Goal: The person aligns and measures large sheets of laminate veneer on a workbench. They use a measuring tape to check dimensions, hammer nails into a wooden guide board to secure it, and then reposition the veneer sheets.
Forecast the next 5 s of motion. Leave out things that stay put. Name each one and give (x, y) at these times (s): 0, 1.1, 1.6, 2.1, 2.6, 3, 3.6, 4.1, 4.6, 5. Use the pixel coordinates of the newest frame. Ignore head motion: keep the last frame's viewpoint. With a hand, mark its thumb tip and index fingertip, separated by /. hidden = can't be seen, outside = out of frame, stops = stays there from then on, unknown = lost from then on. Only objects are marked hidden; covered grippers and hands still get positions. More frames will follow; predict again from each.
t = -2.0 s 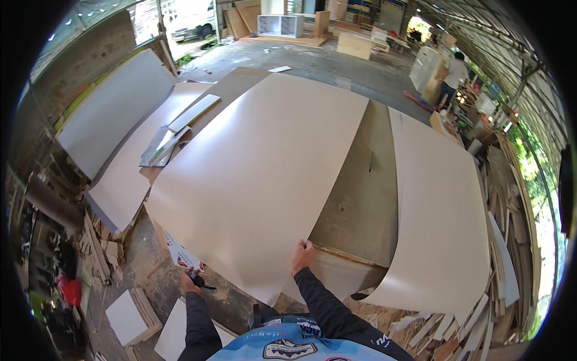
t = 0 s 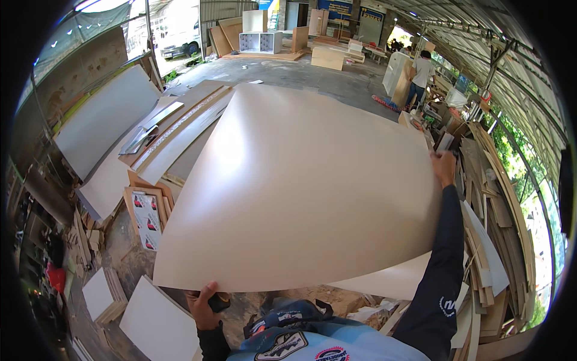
large beige laminate sheet: (302, 185) (401, 251) (396, 267) (370, 244) (379, 189) stops
black and yellow tape measure: (217, 302) outside outside outside outside (218, 331) (146, 277) (134, 210) (131, 179) hidden
left hand: (212, 284)/(212, 284) outside outside (294, 360)/(290, 354) outside/(248, 360) (209, 319)/(210, 317) (141, 264)/(145, 264) (135, 200)/(138, 200) (134, 175)/(135, 175) (155, 158)/(152, 159)
right hand: (430, 155)/(435, 160) (451, 269)/(450, 272) (443, 311)/(441, 313) (420, 324)/(424, 325) (349, 338)/(350, 337) (276, 278)/(278, 276) (200, 242)/(202, 244) (168, 204)/(171, 207) (165, 182)/(167, 183) (180, 195)/(184, 198)

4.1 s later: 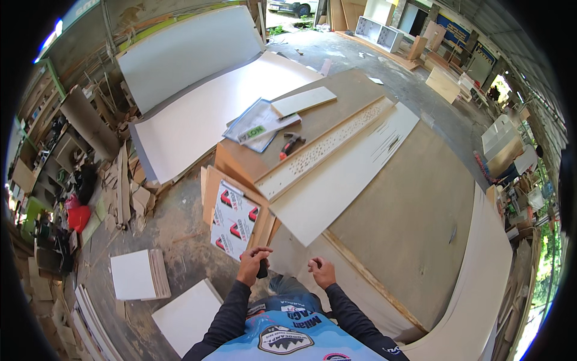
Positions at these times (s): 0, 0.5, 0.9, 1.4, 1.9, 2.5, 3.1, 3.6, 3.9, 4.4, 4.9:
narrow white laminate strip: (353, 176) (353, 176) (353, 176) (353, 176) (368, 164) (380, 176) (401, 174) stops
long wooden guide board: (329, 147) (329, 147) (340, 138) (340, 139) (340, 137) (339, 140) (340, 139) (349, 139) (339, 141) stops
claw hammer with black and red handle: (290, 145) (290, 145) (290, 145) (290, 145) (290, 145) (290, 145) (292, 147) (316, 141) (334, 170) (356, 196) (326, 222)
black and yellow tape measure: (262, 268) (250, 196) hidden hidden hidden hidden hidden hidden hidden hidden hidden
left hand: (266, 253)/(270, 252) (259, 193)/(258, 191) (295, 174)/(288, 170) (288, 171)/(288, 170) (288, 172)/(287, 170) (289, 172)/(287, 171) (290, 173)/(289, 169) (298, 173)/(294, 170) (292, 173)/(289, 172) stops
right hand: (310, 262)/(309, 263) (307, 222)/(309, 223) (324, 249)/(328, 255) (326, 244)/(321, 251) (334, 244)/(329, 247) (357, 252)/(352, 262) (295, 152)/(303, 155) (321, 141)/(321, 148) (327, 178)/(340, 180) (349, 203)/(363, 209) (322, 228)/(328, 234)

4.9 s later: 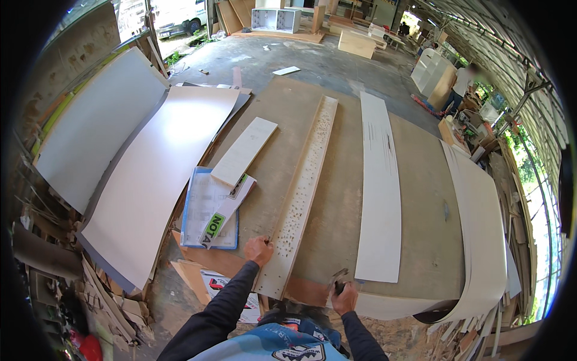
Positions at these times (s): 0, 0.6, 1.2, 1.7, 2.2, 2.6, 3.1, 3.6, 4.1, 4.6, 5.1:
long wooden guide board: (303, 185) (304, 184) (321, 209) (322, 206) (320, 206) (320, 205) (319, 204) (311, 206) (303, 213) (300, 215) (294, 217)
claw hammer with black and red handle: (340, 283) (343, 293) (342, 309) (344, 268) (320, 276) (320, 272) (331, 277) (317, 272) (320, 239) (328, 219) (320, 249)
left hand: (270, 243)/(267, 242) (270, 241)/(265, 244) (304, 261)/(297, 267) (305, 278)/(300, 267) (305, 279)/(304, 268) (303, 278)/(303, 269) (300, 276)/(299, 267) (294, 278)/(292, 266) (275, 296)/(274, 283) (268, 308)/(266, 294) (267, 306)/(265, 290)
right hand: (334, 284)/(343, 285) (321, 295)/(332, 297) (322, 311)/(328, 308) (333, 266)/(333, 269) (320, 273)/(314, 277) (316, 272)/(312, 277) (319, 273)/(314, 275) (316, 269)/(309, 273) (317, 236)/(312, 242) (324, 217)/(318, 223) (316, 247)/(311, 249)

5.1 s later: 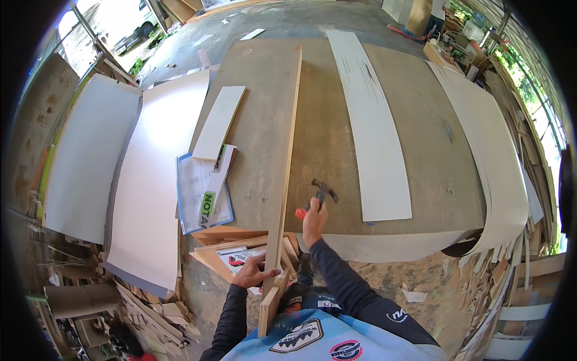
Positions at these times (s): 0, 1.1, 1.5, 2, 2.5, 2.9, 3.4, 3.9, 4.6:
long wooden guide board: (284, 171) (277, 167) (272, 173) (284, 182) (274, 178) (275, 178) (266, 175) (299, 144) (309, 155)
claw hammer with black and red handle: (317, 199) (302, 198) (303, 185) (311, 134) (309, 120) (310, 125) (310, 151) (402, 208) (415, 208)
left hand: (278, 271)/(275, 255) (271, 268)/(269, 255) (256, 291)/(255, 276) (248, 323)/(245, 309) (246, 323)/(242, 310) (246, 323)/(242, 310) (248, 299)/(244, 287) (309, 239)/(298, 213) (310, 242)/(291, 228)
right hand: (315, 196)/(311, 200) (299, 195)/(294, 202) (305, 181)/(302, 190) (313, 130)/(308, 137) (307, 120)/(302, 127) (305, 122)/(302, 129) (305, 154)/(306, 158) (388, 211)/(393, 217) (405, 207)/(407, 213)

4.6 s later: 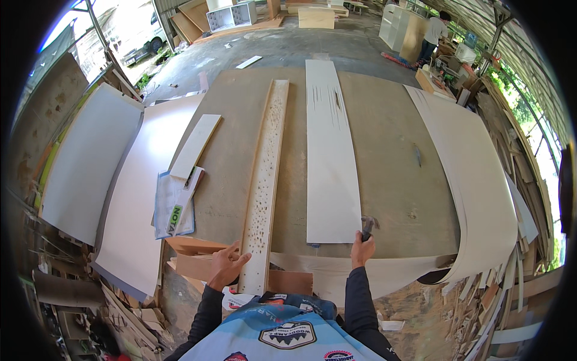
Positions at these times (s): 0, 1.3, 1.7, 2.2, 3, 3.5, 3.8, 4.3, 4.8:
long wooden guide board: (264, 180) (261, 165) stops
claw hammer with black and red handle: (366, 232) (280, 235) stops
black and yellow tape measure: hidden (243, 276) (257, 272) (366, 245) (407, 207) (433, 166) (437, 165) (435, 166) (433, 169)
left hand: (248, 256)/(236, 243) (248, 253)/(255, 255) (255, 258)/(255, 246) (363, 237)/(363, 231) (390, 211)/(392, 203) (272, 157)/(270, 158) (260, 153)/(262, 151) (257, 151)/(259, 149) (235, 197)/(215, 188)
right hand: (358, 231)/(362, 237) (286, 249)/(290, 242) (253, 277)/(257, 254) (357, 253)/(364, 233) (401, 213)/(404, 201) (432, 174)/(431, 168) stops

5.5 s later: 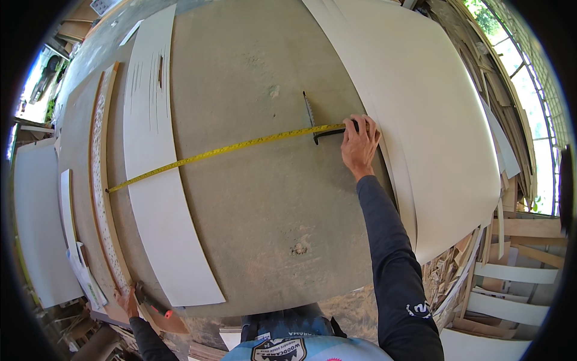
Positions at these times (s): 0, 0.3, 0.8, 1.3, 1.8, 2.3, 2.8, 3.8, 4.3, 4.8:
long wooden guide board: (98, 176) (99, 180) (105, 194) (103, 184) (100, 175) stops

